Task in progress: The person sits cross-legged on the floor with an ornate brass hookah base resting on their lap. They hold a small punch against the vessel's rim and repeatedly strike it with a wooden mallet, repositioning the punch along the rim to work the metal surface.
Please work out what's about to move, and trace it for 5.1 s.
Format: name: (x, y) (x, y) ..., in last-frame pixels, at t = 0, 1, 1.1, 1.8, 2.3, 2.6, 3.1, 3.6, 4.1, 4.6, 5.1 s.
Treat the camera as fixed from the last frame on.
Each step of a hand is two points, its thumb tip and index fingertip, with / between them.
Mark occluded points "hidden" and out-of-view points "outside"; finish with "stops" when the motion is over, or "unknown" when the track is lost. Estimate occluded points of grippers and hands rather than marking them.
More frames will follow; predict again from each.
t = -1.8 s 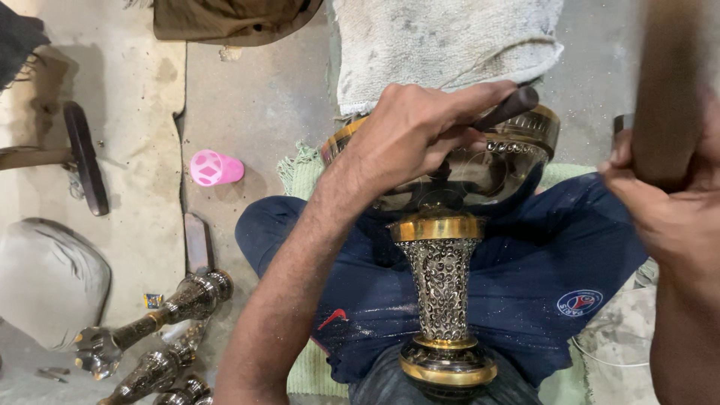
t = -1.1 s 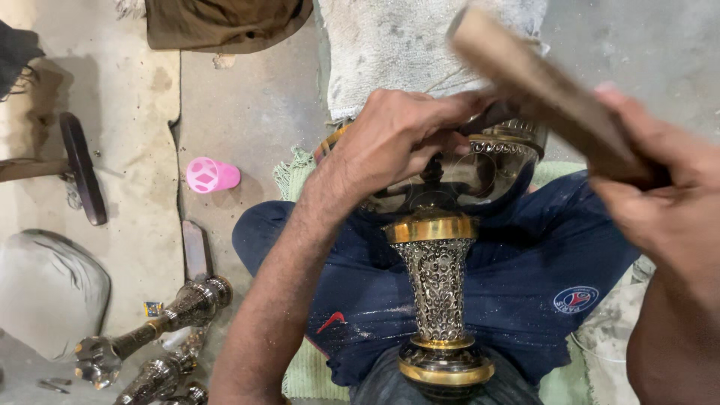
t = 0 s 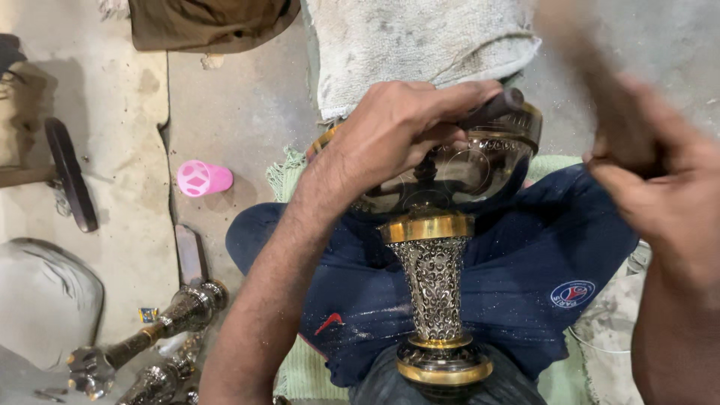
wooden mallet stick: (608, 96) (634, 112) (643, 121) (601, 104) (680, 109) (581, 113) (613, 104) (596, 116) (555, 150) (405, 152) (646, 152)
thick dark metal punch: (491, 109) (498, 109) (498, 108) (495, 115) (495, 119) (491, 119) (502, 109) (482, 98) (287, 155) (291, 180) (282, 179)
left hand: (463, 134)/(493, 82) (480, 139)/(506, 79) (478, 142)/(503, 82) (464, 137)/(502, 87) (467, 145)/(503, 89) (469, 143)/(503, 87) (472, 134)/(504, 82) (465, 133)/(494, 82) (304, 161)/(295, 136) (322, 169)/(315, 168) (316, 164)/(302, 168)
right hand: (584, 167)/(610, 92) (595, 171)/(634, 116) (591, 166)/(618, 138) (592, 167)/(626, 129) (601, 172)/(650, 122) (605, 173)/(621, 116) (613, 163)/(641, 119) (615, 182)/(635, 130) (630, 177)/(593, 128) (431, 166)/(381, 130) (586, 211)/(611, 185)

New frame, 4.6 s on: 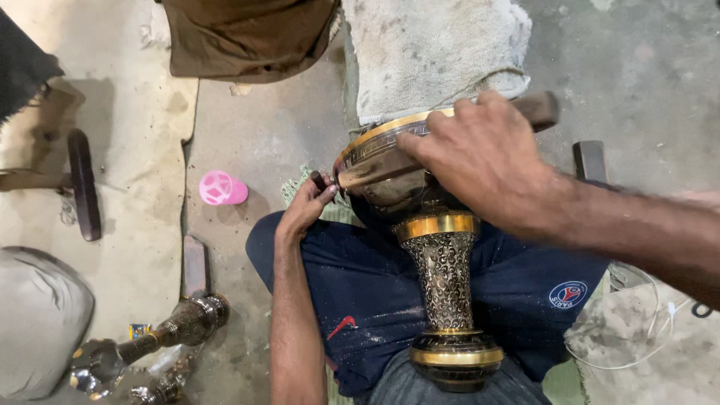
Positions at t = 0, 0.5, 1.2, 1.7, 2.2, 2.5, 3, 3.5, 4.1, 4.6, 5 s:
wooden mallet stick: (433, 149) (619, 165) (526, 300) (506, 311) (550, 193) (495, 135) (654, 128) (621, 160) (554, 156) (543, 141) (537, 135)
thick dark metal punch: (319, 183) (314, 180) (320, 193) (314, 182) (272, 161) (283, 158) (361, 108) (447, 121) stops
left hand: (348, 175)/(342, 174) (345, 168)/(332, 171) (348, 181)/(338, 192) (343, 169)/(328, 183) (283, 160)/(284, 147) (293, 168)/(286, 148) (375, 135)/(360, 93) (443, 142)/(454, 105) stops
right hand: (456, 159)/(414, 131) (575, 215)/(594, 193) (504, 365)/(506, 315) (486, 374)/(489, 311) (578, 223)/(573, 181) (498, 165)/(482, 129) (630, 172)/(656, 137) (577, 221)/(583, 208) (587, 202)/(574, 144) (600, 190)/(571, 127) (594, 182)/(565, 120)

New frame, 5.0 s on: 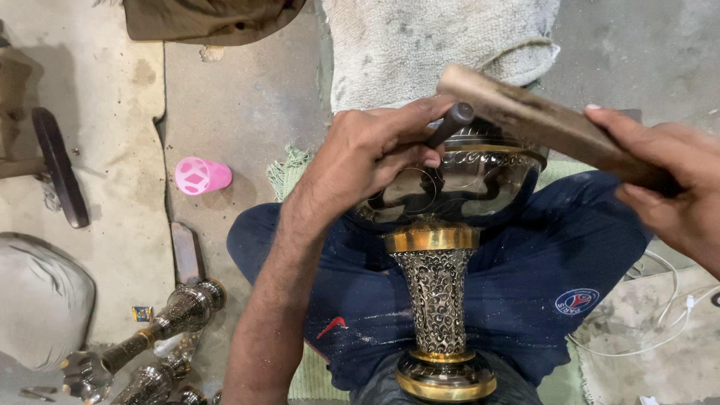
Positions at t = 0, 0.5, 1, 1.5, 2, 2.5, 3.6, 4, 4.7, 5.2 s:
wooden mallet stick: (559, 129) (583, 116) (580, 90) (522, 111) (525, 116) (544, 111) (581, 97) (631, 96) (545, 117) (552, 111)
thick dark metal punch: (448, 126) (448, 122) (448, 124) (445, 131) (446, 129) (457, 123) (460, 120) (459, 124) (473, 120) (470, 121)
left hand: (435, 151)/(453, 103) (434, 152)/(447, 100) (418, 145)/(442, 107) (431, 149)/(447, 114) (431, 154)/(443, 122) (430, 141)/(462, 103) (436, 144)/(462, 96) (436, 145)/(458, 107) (457, 146)/(484, 96) (456, 150)/(473, 100)
right hand: (625, 192)/(598, 114) (611, 169)/(617, 93) (592, 170)/(596, 85) (580, 164)/(574, 82) (585, 170)/(593, 93) (595, 160)/(624, 101) (604, 166)/(615, 99) (599, 170)/(618, 88) (600, 166)/(598, 100) (595, 178)/(605, 116)

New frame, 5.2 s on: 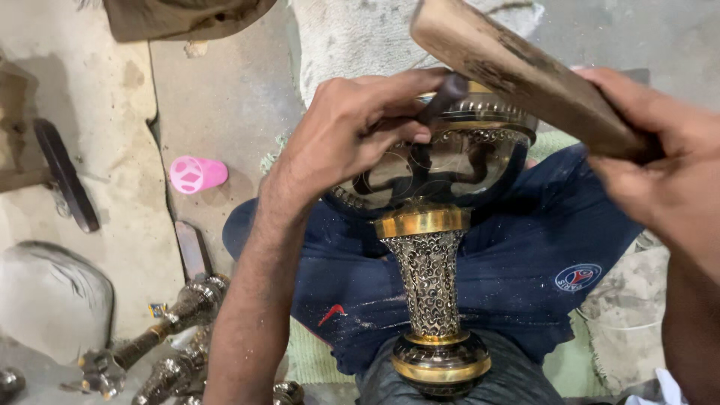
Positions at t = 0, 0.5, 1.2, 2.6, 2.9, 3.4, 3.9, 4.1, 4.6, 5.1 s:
wooden mallet stick: (534, 81) (643, 83) (581, 83) (543, 93) (544, 112) (646, 106) (624, 141) (608, 139) (612, 105) (678, 122)
thick dark metal punch: (440, 100) (453, 96) (452, 102) (459, 100) (474, 95) (477, 95) (476, 102) (476, 101) (477, 104) (485, 101)
left hand: (430, 132)/(440, 77) (441, 133)/(449, 68) (434, 131)/(455, 76) (437, 131)/(461, 74) (452, 124)/(487, 62) (461, 129)/(479, 64) (457, 129)/(483, 72) (454, 130)/(484, 70) (444, 132)/(479, 80) (454, 127)/(491, 73)
right hand: (584, 150)/(590, 82) (573, 158)/(602, 76) (583, 149)/(599, 83) (583, 152)/(596, 120) (556, 198)/(573, 139) (594, 171)/(610, 152) (580, 173)/(595, 154) (573, 172)/(591, 151) (586, 173)/(603, 156) (577, 172)/(610, 140)

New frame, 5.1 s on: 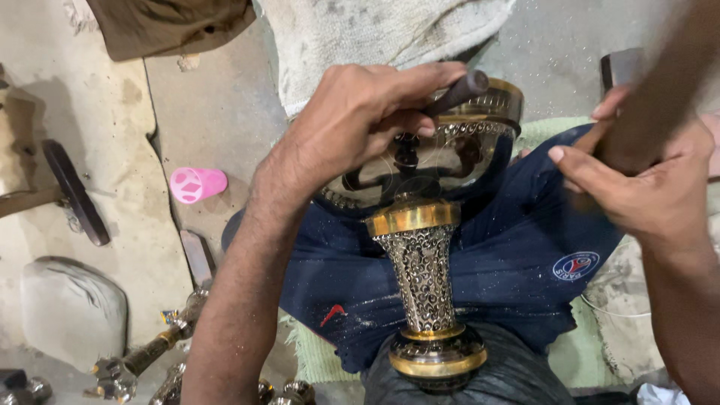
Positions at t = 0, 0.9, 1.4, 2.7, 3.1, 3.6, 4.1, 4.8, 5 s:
wooden mallet stick: (658, 101) (652, 92) (549, 94) (545, 85) (630, 78) (681, 101) (650, 198) (651, 197) (678, 170)
thick dark metal punch: (456, 94) (468, 88) (463, 94) (478, 87) (479, 93) (230, 133) (267, 336) hidden hidden
left hand: (429, 122)/(458, 66) (448, 119)/(467, 56) (446, 123)/(471, 58) (449, 111)/(482, 61) (450, 122)/(484, 67) (265, 158)/(243, 117) (267, 329)/(261, 317) (318, 321)/(283, 326) (324, 319)/(294, 320)
right hand: (561, 159)/(592, 124) (565, 158)/(586, 148) (560, 168)/(582, 159) (566, 173)/(577, 129) (570, 150)/(594, 124) (611, 155)/(635, 146) (626, 135)/(639, 134) (639, 128)/(640, 128) (639, 144)/(662, 121)

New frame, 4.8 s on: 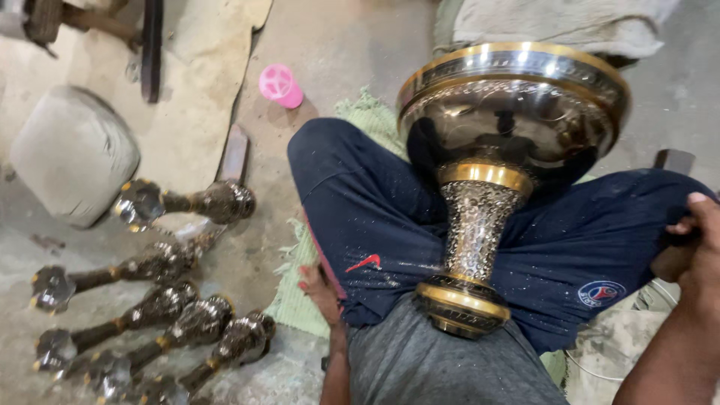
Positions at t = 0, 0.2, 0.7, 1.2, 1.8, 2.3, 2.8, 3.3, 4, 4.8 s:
wooden mallet stick: (681, 253) (717, 234) outside (626, 303) (671, 294) outside (715, 187) (703, 133) (656, 85) (670, 43)
slim metal punch: hidden hidden hidden hidden (275, 251) (321, 139) (454, 10) (530, 28) (537, 45) (534, 41)
left hand: (330, 255)/(300, 243) (338, 255)/(311, 242) (311, 223)/(296, 213) (306, 239)/(310, 228) (294, 232)/(274, 232) (338, 131)/(323, 127) (459, 22)/(470, 1) (519, 54)/(541, 11) (521, 62)/(544, 33) (521, 59)/(547, 25)
right hand: (696, 192)/(695, 195) (695, 201)/(719, 192) (696, 198)/outside (599, 301)/(613, 289) (537, 305)/(546, 296) outside (647, 224)/(655, 226) (666, 203)/(686, 186) (690, 147)/(712, 64) (702, 124)/(711, 36)

